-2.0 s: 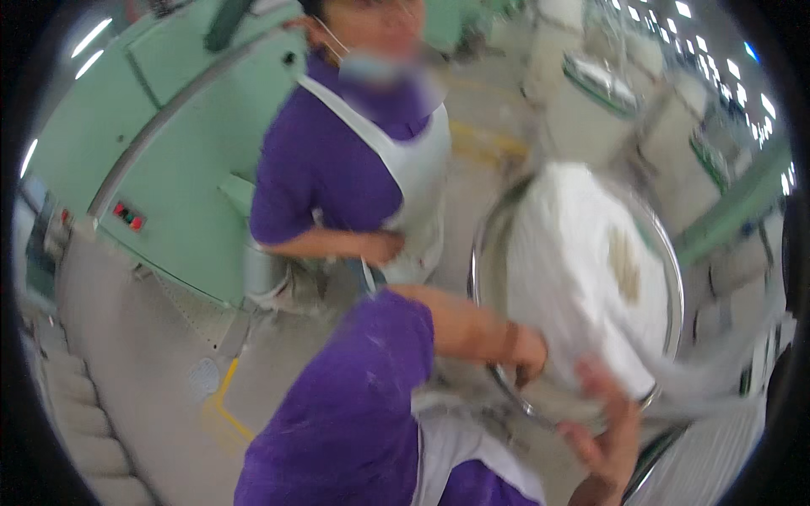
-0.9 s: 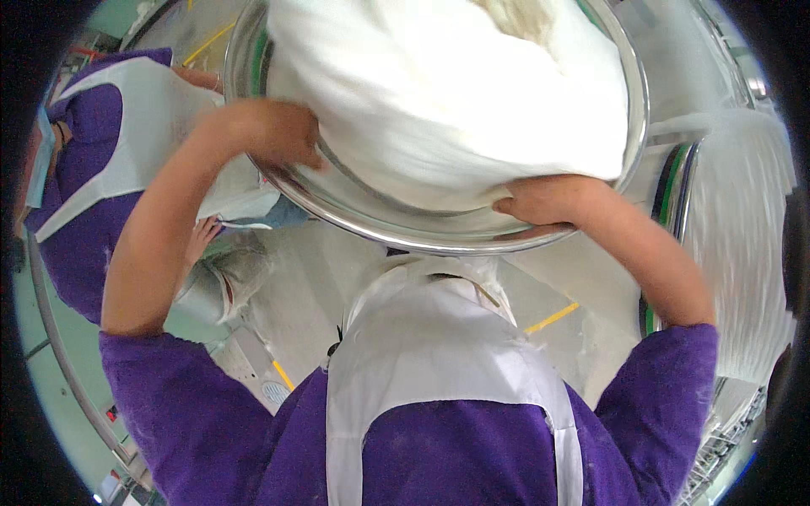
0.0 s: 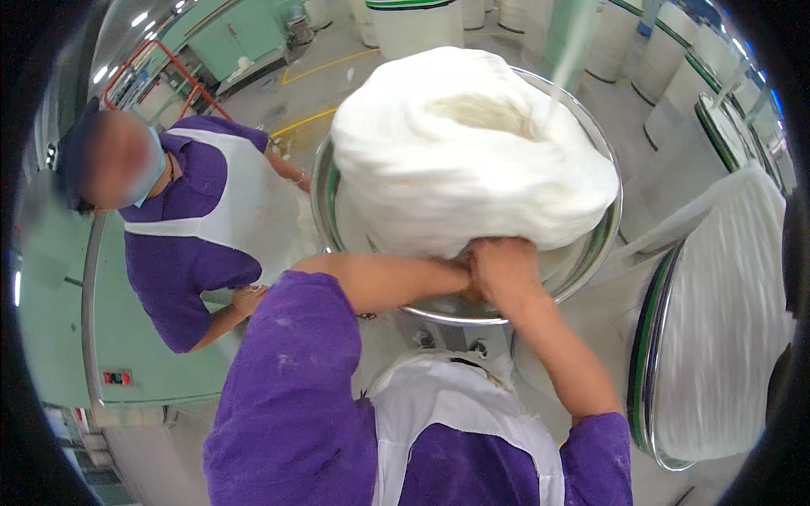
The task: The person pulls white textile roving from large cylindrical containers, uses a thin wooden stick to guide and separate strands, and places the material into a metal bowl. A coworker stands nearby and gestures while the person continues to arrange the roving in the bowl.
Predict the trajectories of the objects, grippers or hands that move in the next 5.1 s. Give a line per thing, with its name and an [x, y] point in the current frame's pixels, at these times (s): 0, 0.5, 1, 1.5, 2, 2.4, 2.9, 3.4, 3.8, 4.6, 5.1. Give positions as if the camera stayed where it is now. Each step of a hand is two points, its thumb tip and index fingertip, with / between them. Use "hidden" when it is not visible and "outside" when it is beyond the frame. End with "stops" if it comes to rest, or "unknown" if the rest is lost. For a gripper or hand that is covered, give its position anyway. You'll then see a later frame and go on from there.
coiled bundle of white roving: [471, 152] [491, 119] [497, 120] [502, 113] [504, 119] [489, 119] [507, 180] [516, 182] [513, 185] [508, 163] [507, 168]
left hand: [507, 304]/[516, 288] [493, 195]/[510, 174] [518, 224]/[534, 208] [532, 218]/[538, 204] [532, 224]/[530, 217] [525, 227]/[536, 226] [459, 282]/[476, 272] [475, 277]/[500, 277] [482, 274]/[509, 276] [473, 255]/[491, 253] [489, 322]/[480, 314]
right hand: [479, 260]/[480, 254] [553, 279]/[563, 263] [566, 278]/[574, 263] [578, 260]/[576, 244] [577, 266]/[580, 247] [579, 272]/[591, 247] [493, 382]/[522, 365] [512, 376]/[514, 360] [515, 367]/[512, 352] [501, 329]/[502, 309] [518, 308]/[525, 286]

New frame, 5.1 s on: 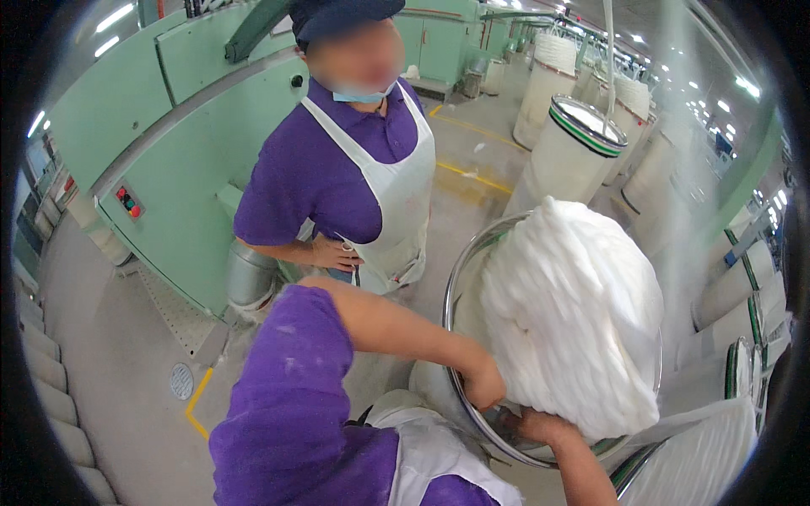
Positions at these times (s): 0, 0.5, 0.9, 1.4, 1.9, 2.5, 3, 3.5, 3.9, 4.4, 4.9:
coiled bundle of white roving: [572, 316] [575, 308] [579, 298] [584, 290] [585, 301] [587, 310] [578, 316] [597, 305] stops
left hand: [477, 413]/[473, 404] [502, 427]/[512, 416] [506, 387]/[506, 376] [514, 343]/[505, 334] [503, 326]/[500, 320] [523, 378]/[517, 380] [541, 388]/[538, 388] [550, 405]/[549, 404] [547, 400]/[547, 399] stops
right hand: [502, 420]/[515, 410] [513, 415]/[518, 407] [515, 400]/[523, 394] [503, 373]/[517, 371] [505, 362]/[505, 363] [539, 339]/[536, 337] [570, 411]/[585, 405] [577, 409]/[587, 421] stops

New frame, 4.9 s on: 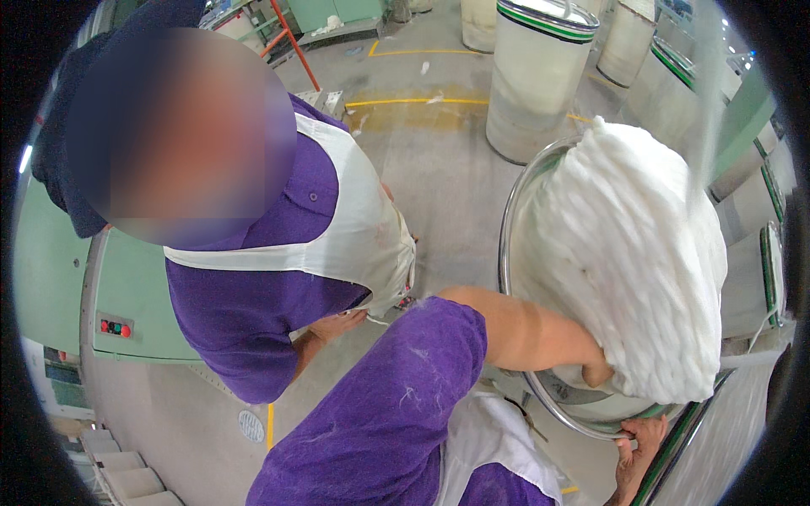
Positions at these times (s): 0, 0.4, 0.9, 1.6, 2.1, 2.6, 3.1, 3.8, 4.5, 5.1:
coiled bundle of white roving: [629, 259] [630, 259] [627, 256] [625, 253] [628, 253] [631, 255] [625, 265] [639, 283] [614, 268] [617, 269]
left hand: [590, 386]/[592, 379] [589, 388]/[592, 381] [587, 390]/[592, 383] [580, 384]/[587, 377] [578, 381]/[585, 375] [575, 378]/[582, 371] [566, 375]/[571, 365] [533, 385]/[532, 370] [588, 419]/[586, 411] [618, 339]/[625, 332]
right hand: [618, 439]/[629, 431] [617, 439]/[629, 430] [616, 439]/[628, 430] [613, 438]/[626, 429] [613, 437]/[626, 429] [602, 442]/[617, 433] [570, 444]/[584, 439] [568, 408]/[574, 383] [594, 395]/[599, 377] [627, 437]/[628, 436]

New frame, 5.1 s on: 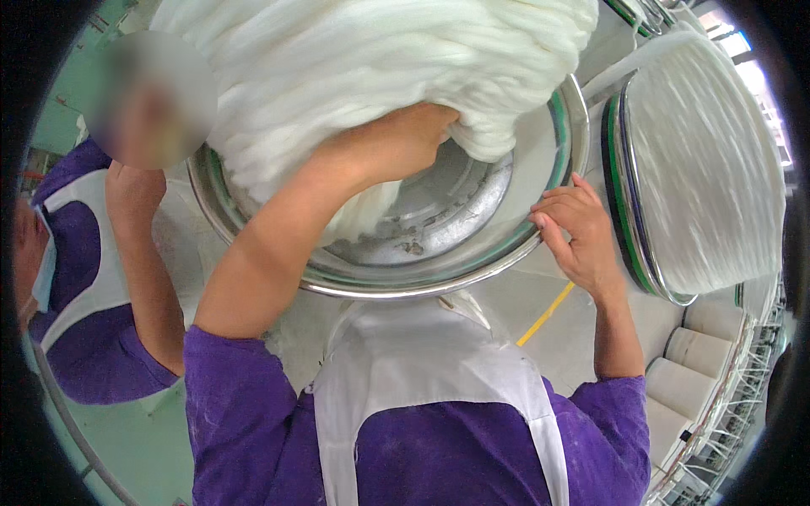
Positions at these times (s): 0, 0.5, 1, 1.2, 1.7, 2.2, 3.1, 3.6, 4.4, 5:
coiled bundle of white roving: [373, 76] [363, 71] [361, 70] [362, 55] [372, 45] stops
left hand: [434, 133]/[444, 121] [443, 138]/[453, 131] [445, 138]/[451, 129] [453, 142]/[460, 135] [465, 151]/[477, 137] [469, 149]/[479, 134] [464, 155]/[480, 140] [468, 160]/[477, 147] [465, 160]/[478, 142] [470, 164]/[485, 144]
right hand: [537, 216]/[538, 213] [481, 184]/[469, 161] [495, 151]/[481, 131] [498, 158]/[490, 135] [506, 157]/[503, 137] [502, 154]/[502, 136] stops

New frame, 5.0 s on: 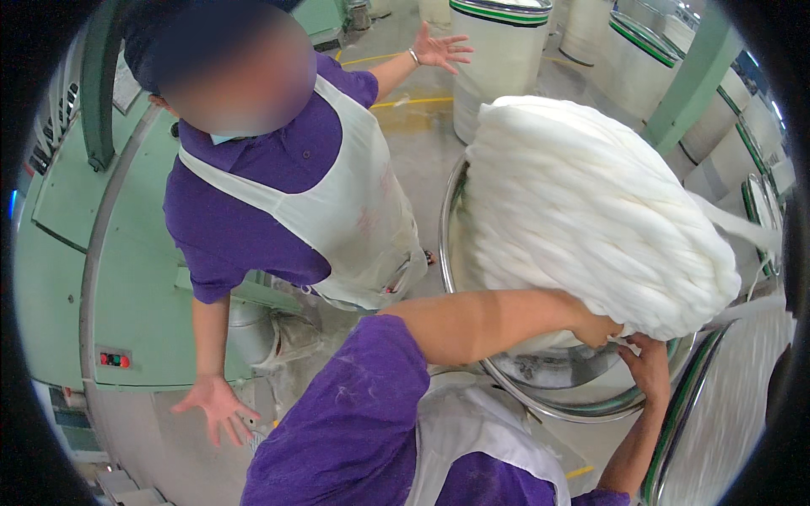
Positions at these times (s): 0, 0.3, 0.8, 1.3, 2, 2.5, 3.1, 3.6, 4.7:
coiled bundle of white roving: [595, 215] [596, 216] [595, 221] [593, 222] [594, 221] [591, 223] [591, 227] [605, 239] [601, 225]
left hand: [600, 348]/[615, 337] [598, 348]/[610, 338] [597, 351]/[610, 340] [594, 352]/[610, 339] [594, 356]/[613, 342] [591, 355]/[604, 346] [585, 363]/[603, 351] [575, 365]/[591, 360] [566, 354]/[578, 348]
right hand: [620, 353]/[628, 341] [619, 353]/[627, 342] [618, 353]/[628, 343] [616, 357]/[627, 350] [615, 360]/[626, 350] [613, 360]/[626, 345] [606, 368]/[618, 357] [585, 393]/[601, 370] [571, 379]/[588, 358]

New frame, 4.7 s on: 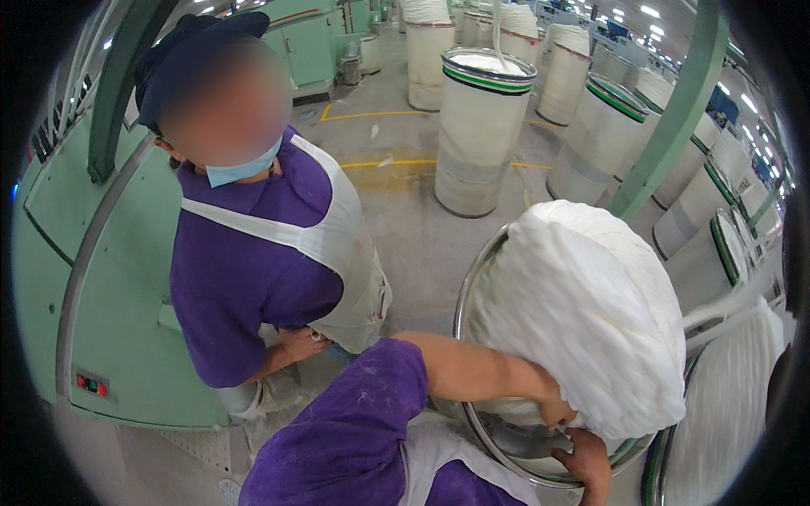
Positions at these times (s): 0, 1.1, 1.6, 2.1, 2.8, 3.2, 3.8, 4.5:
coiled bundle of white roving: [582, 316] [607, 264] [599, 263] [611, 263] [628, 267] stops
left hand: [546, 432]/[557, 425] [564, 319]/[571, 311] [575, 325]/[586, 316] [592, 323]/[605, 314] [579, 294]/[579, 288] [561, 341]/[554, 333] [575, 408]/[567, 403] [572, 408]/[564, 403]
right hand: [550, 454]/[566, 435] [582, 380]/[591, 367] [615, 399]/[624, 391] [624, 410]/[632, 399] [591, 399]/[593, 372] [600, 374]/[608, 347] [608, 368]/[609, 346] [605, 378]/[610, 351]

